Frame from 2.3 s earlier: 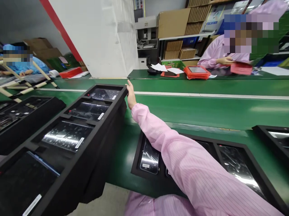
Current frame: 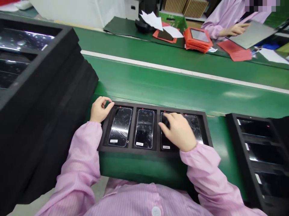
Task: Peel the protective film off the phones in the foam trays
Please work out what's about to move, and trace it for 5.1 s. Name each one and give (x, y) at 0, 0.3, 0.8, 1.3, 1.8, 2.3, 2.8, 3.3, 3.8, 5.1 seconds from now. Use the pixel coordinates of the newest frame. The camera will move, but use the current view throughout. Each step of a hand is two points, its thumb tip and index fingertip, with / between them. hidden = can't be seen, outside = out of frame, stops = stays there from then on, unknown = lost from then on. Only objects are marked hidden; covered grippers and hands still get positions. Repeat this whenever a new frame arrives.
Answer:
clear protective film with red tab: (121, 126) (121, 126) (121, 126) (121, 126) (121, 124) (114, 129) (107, 142) (102, 144) (105, 144) (114, 129)
left hand: (113, 103)/(112, 102) (112, 101)/(112, 103) (112, 97)/(116, 97) (112, 96)/(116, 97) (112, 96)/(117, 97) (114, 109)/(119, 101) (115, 111)/(119, 109) (114, 110)/(120, 108) (113, 109)/(120, 107) (112, 105)/(121, 98)
right hand: (160, 122)/(163, 115) (145, 117)/(148, 110) (120, 111)/(122, 107) (120, 110)/(120, 108) (129, 110)/(128, 111) (113, 127)/(104, 127) (107, 141)/(108, 145) (105, 144)/(100, 145) (105, 145)/(106, 147) (118, 118)/(121, 97)

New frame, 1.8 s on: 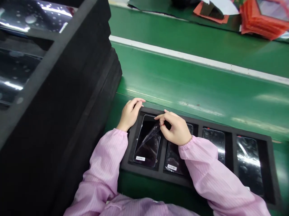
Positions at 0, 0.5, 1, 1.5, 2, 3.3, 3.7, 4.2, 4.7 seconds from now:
clear protective film with red tab: (149, 139) (139, 143) (130, 155) (125, 157) (127, 157) (144, 148) (149, 144) (147, 138) (147, 141)
left hand: (140, 102)/(145, 103) (141, 118)/(149, 108) (142, 121)/(148, 119) (141, 119)/(149, 117) (140, 118)/(149, 117) (139, 113)/(151, 105) (138, 112)/(150, 104) (140, 113)/(149, 105) (145, 131)/(149, 109)
right hand: (162, 125)/(162, 127) (143, 148)/(133, 146) (135, 164)/(135, 166) (133, 167)/(126, 167) (133, 168)/(132, 169) (150, 136)/(156, 108) (160, 132)/(161, 139) (159, 130)/(151, 114) (160, 124)/(152, 115)

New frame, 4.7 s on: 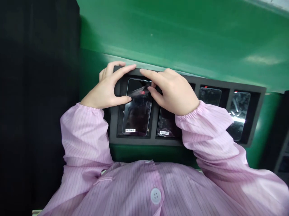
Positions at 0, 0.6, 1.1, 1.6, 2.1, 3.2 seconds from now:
clear protective film with red tab: (137, 111) (126, 108) (138, 110) stops
clear protective film with red tab: (167, 122) (167, 122) (167, 122) (167, 122) (167, 122) (166, 111)
left hand: (134, 100)/(135, 67) (134, 100)/(134, 67) (132, 98)/(133, 65) (125, 79)/(128, 62) (127, 79)/(129, 64) (125, 85)/(131, 67)
right hand: (151, 87)/(139, 74) (138, 86)/(129, 80) (179, 50)/(182, 29) (173, 93)/(174, 86) (168, 92)/(167, 88) (171, 117)/(161, 116)

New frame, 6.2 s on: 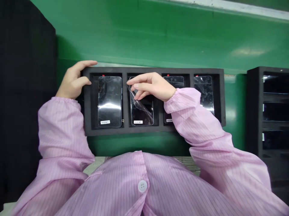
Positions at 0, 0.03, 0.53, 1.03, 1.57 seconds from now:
black foam tray with four phones: (157, 100) (157, 101) (159, 101) (147, 106) (143, 105)
clear protective film with red tab: (141, 106) (141, 105) (142, 104) (133, 102) (133, 102)
left hand: (89, 82)/(95, 61) (89, 82)/(95, 61) (93, 79)/(97, 62) (91, 79)/(86, 62) (86, 78)/(82, 63)
right hand: (132, 86)/(127, 84) (132, 86)/(127, 84) (136, 82)/(130, 74) (175, 86)/(169, 81) (167, 86)/(167, 77)

